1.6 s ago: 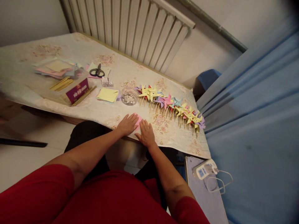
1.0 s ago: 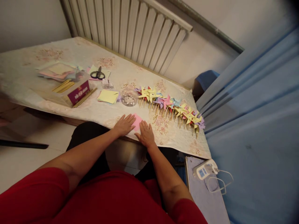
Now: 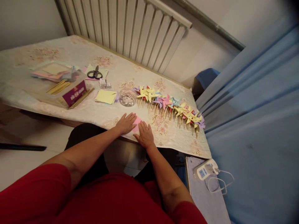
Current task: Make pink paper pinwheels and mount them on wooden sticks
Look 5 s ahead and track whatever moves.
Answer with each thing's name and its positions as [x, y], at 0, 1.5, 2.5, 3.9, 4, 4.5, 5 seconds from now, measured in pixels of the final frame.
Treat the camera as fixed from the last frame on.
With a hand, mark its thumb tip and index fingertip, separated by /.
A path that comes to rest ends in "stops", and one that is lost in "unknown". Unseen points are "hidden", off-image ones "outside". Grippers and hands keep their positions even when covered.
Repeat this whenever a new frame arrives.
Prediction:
left hand: [136, 124]/[137, 117] [131, 125]/[134, 118] [131, 124]/[133, 117] [131, 120]/[128, 116] [130, 120]/[128, 116] [128, 121]/[128, 120] [129, 120]/[127, 119]
right hand: [134, 134]/[139, 124] [130, 137]/[134, 126] [134, 144]/[136, 133] [140, 141]/[139, 133] stops

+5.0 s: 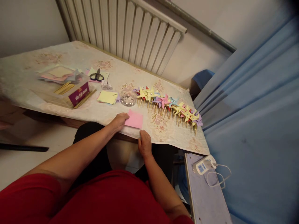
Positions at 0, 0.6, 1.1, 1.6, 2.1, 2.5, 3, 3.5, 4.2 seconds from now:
pink paper square: [134, 119] [140, 123] [140, 125] [139, 126] [138, 126] [138, 125] [139, 126] stops
left hand: [130, 118]/[128, 117] [135, 123]/[136, 121] [135, 124]/[140, 120] [128, 115]/[139, 120] [136, 125]/[140, 121] [135, 124]/[139, 119] [137, 125]/[141, 120] [138, 126]/[141, 122] [138, 128]/[137, 128]
right hand: [140, 139]/[140, 131] [143, 131]/[143, 129] [143, 130]/[144, 130] [143, 131]/[144, 131] [143, 130]/[144, 130] [143, 133]/[141, 131] [138, 135]/[135, 131] [139, 133]/[136, 134] [140, 130]/[139, 135]

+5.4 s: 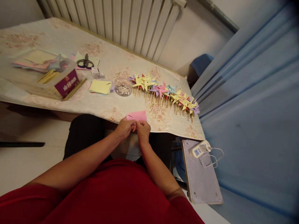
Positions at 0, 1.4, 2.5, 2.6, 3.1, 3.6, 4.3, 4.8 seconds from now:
pink paper square: [137, 118] [137, 123] stops
right hand: [137, 122]/[136, 127] [138, 123]/[139, 123] [142, 127]/[145, 123] [143, 127]/[145, 123] [141, 130]/[138, 127] [139, 129]/[137, 129] [138, 128]/[139, 130] [138, 126]/[140, 129]

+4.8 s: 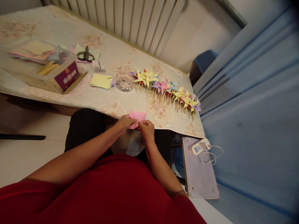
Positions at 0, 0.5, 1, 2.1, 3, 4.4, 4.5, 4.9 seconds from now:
right hand: [139, 122]/[141, 125] [138, 122]/[140, 125] [138, 122]/[140, 125] [140, 124]/[142, 125] [140, 123]/[141, 124] [141, 122]/[141, 119] [141, 123]/[142, 120] [142, 123]/[144, 120]

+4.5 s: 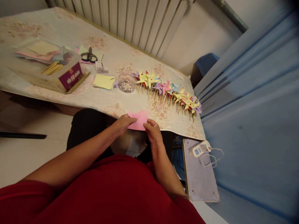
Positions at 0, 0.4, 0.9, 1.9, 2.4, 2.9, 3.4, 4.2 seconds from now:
right hand: [143, 124]/[144, 120] [144, 123]/[145, 120] [142, 126]/[143, 122] [140, 128]/[138, 127] [140, 126]/[140, 128] [141, 125]/[142, 127] stops

